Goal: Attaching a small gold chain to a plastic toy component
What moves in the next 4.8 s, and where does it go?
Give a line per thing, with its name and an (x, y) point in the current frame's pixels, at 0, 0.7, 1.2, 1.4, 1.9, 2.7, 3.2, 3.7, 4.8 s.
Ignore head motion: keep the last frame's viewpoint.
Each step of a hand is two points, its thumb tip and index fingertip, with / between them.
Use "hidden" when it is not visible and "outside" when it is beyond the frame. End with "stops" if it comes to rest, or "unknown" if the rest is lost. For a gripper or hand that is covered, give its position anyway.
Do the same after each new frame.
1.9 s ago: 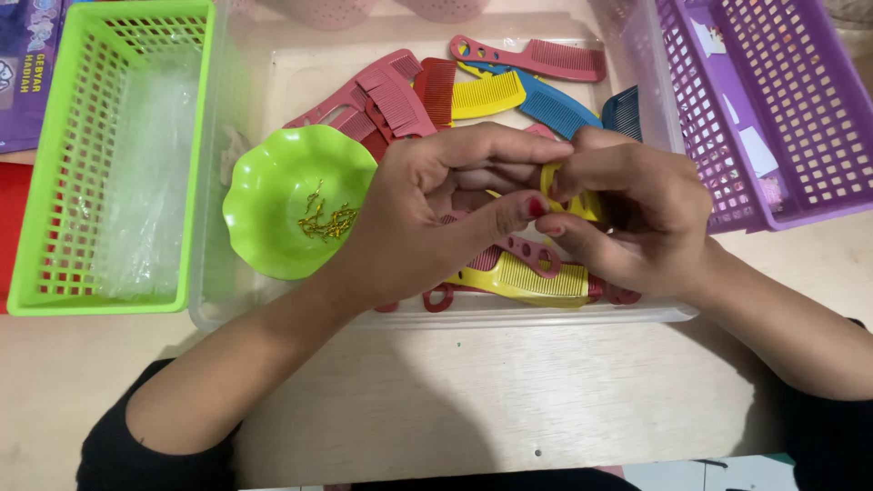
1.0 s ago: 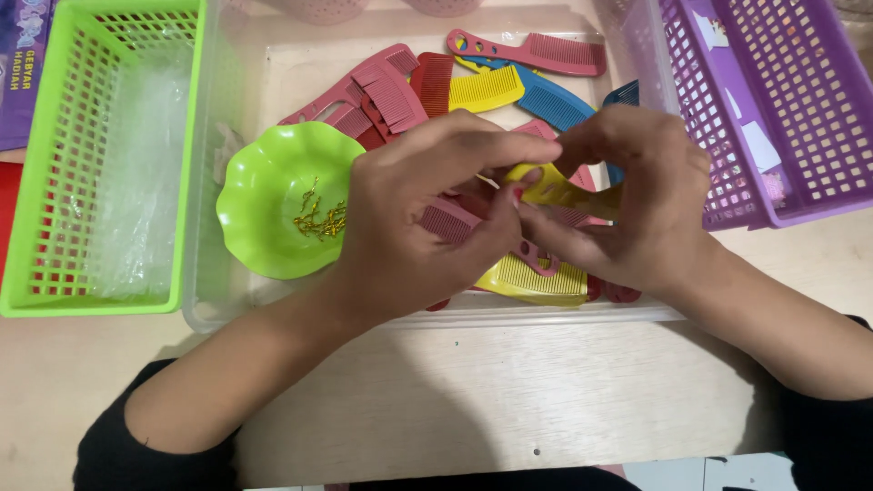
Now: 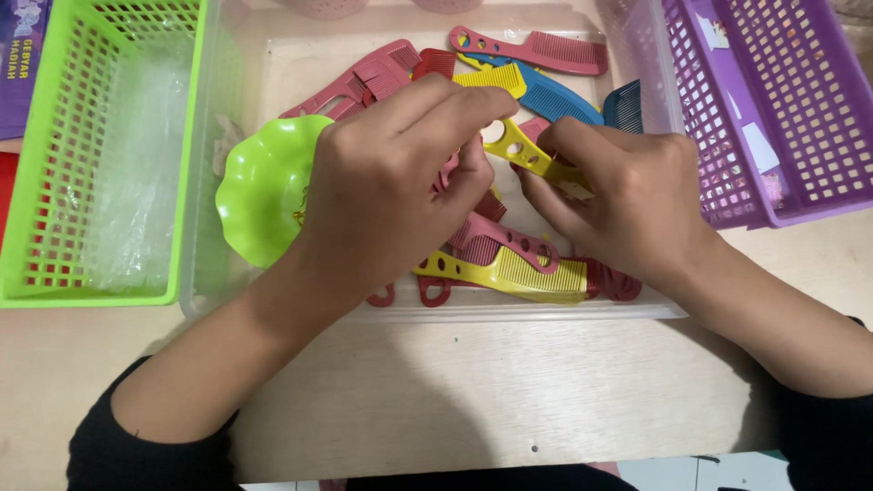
yellow plastic comb with perforated handle: (537, 161) (528, 179) (545, 164) (537, 174) (537, 184) (532, 184) (513, 193) (531, 177) (514, 198)
left hand: (456, 130)/(508, 112) (462, 157)/(479, 134) (510, 146)/(537, 117) (493, 168)/(521, 151) (507, 163)/(510, 159) (490, 164)/(499, 166) (463, 182)/(456, 197) (481, 170)/(508, 154) (460, 186)/(452, 194)
right hand: (535, 164)/(561, 167) (534, 183)/(565, 187) (520, 182)/(551, 177) (519, 191)/(543, 187) (521, 194)/(553, 198) (515, 197)/(544, 194) (514, 209)/(552, 211) (512, 196)/(556, 198) (513, 210)/(550, 212)

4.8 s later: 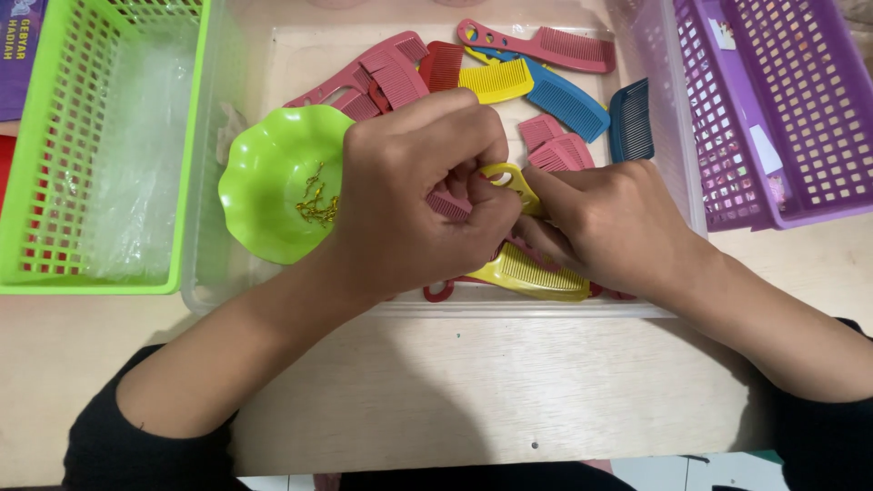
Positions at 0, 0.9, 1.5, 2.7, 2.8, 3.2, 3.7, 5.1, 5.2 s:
yellow plastic comb with perforated handle: (522, 194) (538, 183) (526, 193) (559, 171) (560, 170) (563, 199) (566, 201) (530, 193) (530, 193)
left hand: (472, 179)/(465, 187) (494, 173)/(512, 172) (486, 182)/(480, 192) (512, 134)/(530, 136) (510, 138)/(534, 133) (529, 167)/(551, 153) (520, 159)/(546, 135) (487, 188)/(494, 191) (484, 188)/(494, 191)
right hand: (519, 207)/(556, 210) (526, 203)/(565, 201) (521, 208)/(549, 208) (540, 193)/(566, 186) (542, 195)/(570, 196) (537, 224)/(581, 232) (539, 233)/(570, 233) (519, 196)/(561, 208) (518, 196)/(559, 206)

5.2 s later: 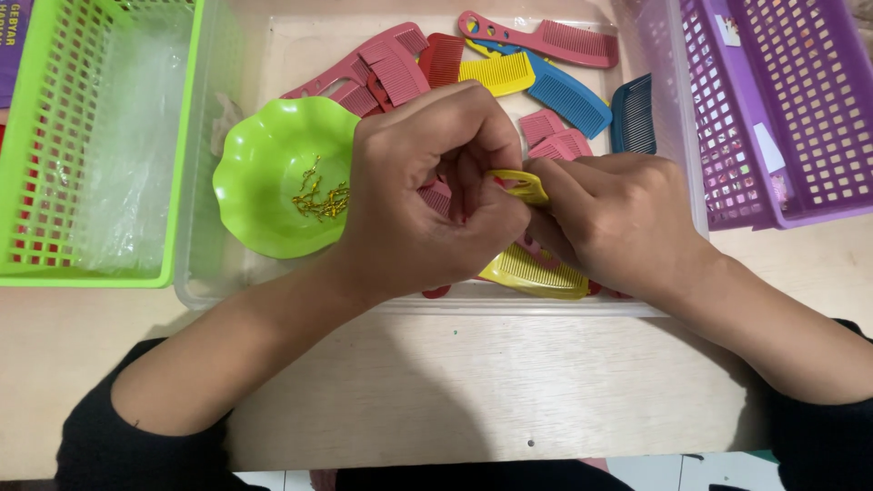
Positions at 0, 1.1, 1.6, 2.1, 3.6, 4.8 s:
yellow plastic comb with perforated handle: (531, 191) (540, 201) (536, 202) (562, 189) (531, 162) (555, 166)
left hand: (484, 186)/(494, 189) (499, 189)/(505, 197) (492, 175)/(512, 203) (532, 180)/(548, 175) (486, 131)/(480, 145) (520, 123)/(546, 132)
right hand: (518, 193)/(560, 205) (524, 205)/(550, 204) (519, 210)/(553, 209) (536, 198)/(580, 214) (518, 183)/(559, 174) (539, 182)/(569, 181)

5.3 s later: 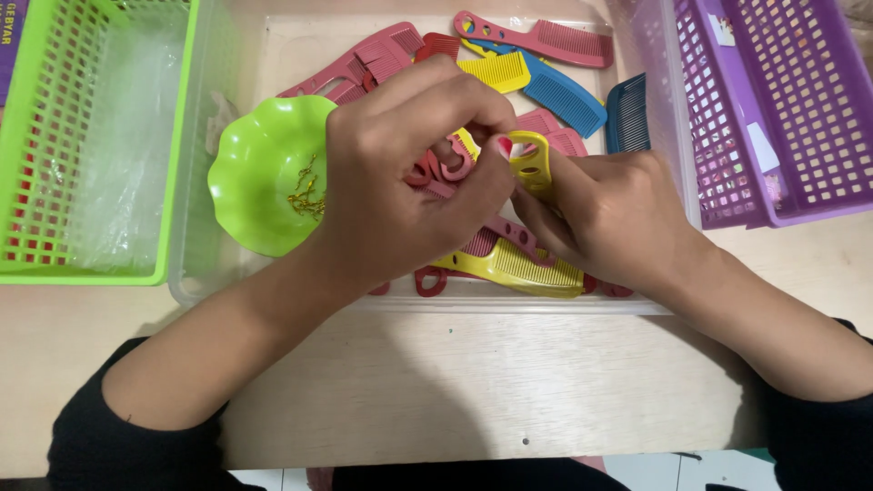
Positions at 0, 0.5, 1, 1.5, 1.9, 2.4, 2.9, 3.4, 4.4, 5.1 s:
yellow plastic comb with perforated handle: (536, 169) (534, 170) (543, 165) (522, 186) (520, 197) (534, 198) (532, 197) (541, 198) (538, 196) (549, 189)
left hand: (494, 130)/(496, 148) (503, 134)/(514, 140) (494, 148)/(546, 135) (485, 159)/(487, 182) (492, 168)/(483, 198) (489, 185)/(506, 193) (493, 185)/(496, 200) (505, 188)/(529, 188) (505, 175)/(522, 187) (540, 189)/(539, 189)
right hand: (519, 188)/(538, 178) (513, 185)/(556, 193) (528, 183)/(563, 187) (511, 203)/(550, 206) (505, 211)/(549, 221) (513, 209)/(571, 215) (518, 205)/(562, 213) (522, 206)/(575, 220) (518, 209)/(569, 218) (524, 194)/(567, 209)

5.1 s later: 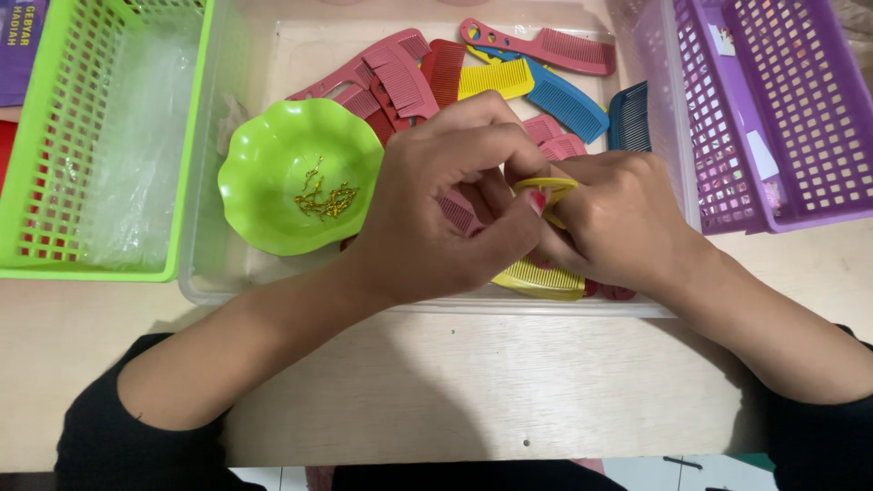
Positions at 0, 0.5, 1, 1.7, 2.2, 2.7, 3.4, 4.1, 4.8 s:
yellow plastic comb with perforated handle: (551, 194) (532, 194) (518, 197) (540, 200) (575, 192) (561, 219) (583, 202) (586, 212) (579, 198)
left hand: (543, 193)/(542, 193) (507, 193)/(511, 205) (490, 183)/(469, 213) (514, 194)/(528, 195) (501, 186)/(532, 186) (547, 212)/(583, 152) (569, 236)/(595, 168) (566, 229)/(595, 168) (575, 221)/(603, 165)
right hand: (526, 199)/(569, 214) (511, 207)/(553, 210) (500, 220)/(545, 219) (520, 203)/(518, 187) (545, 190)/(576, 142) (553, 238)/(571, 219) (575, 244)/(585, 224) (575, 244)/(605, 203) (576, 223)/(585, 201)

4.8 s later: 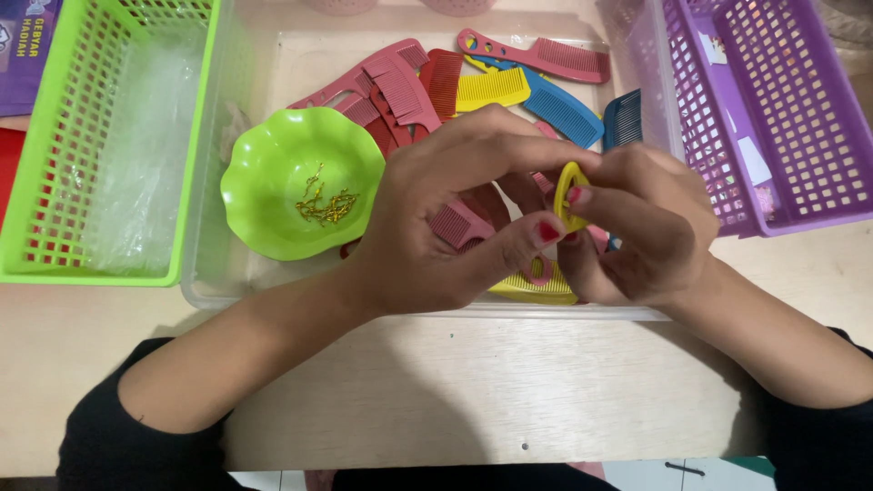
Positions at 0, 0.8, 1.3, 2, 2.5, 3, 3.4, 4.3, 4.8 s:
yellow plastic comb with perforated handle: (570, 202) (596, 168) (585, 168) (584, 182) (565, 181) (538, 163) (510, 173) (513, 183) (517, 181)
left hand: (564, 223)/(592, 169) (556, 212)/(582, 158) (553, 203)/(575, 153) (557, 216)/(592, 163) (543, 191)/(551, 179) (448, 140)/(468, 144) (446, 116)/(474, 142) (484, 134)/(486, 154) (467, 128)/(485, 133)
right hand: (569, 226)/(578, 205) (593, 199)/(589, 223) (571, 193)/(572, 212) (563, 243)/(583, 211) (541, 217)/(621, 204) (515, 179)/(536, 104) (523, 193)/(521, 174) (521, 208)/(519, 193) (528, 209)/(518, 167)

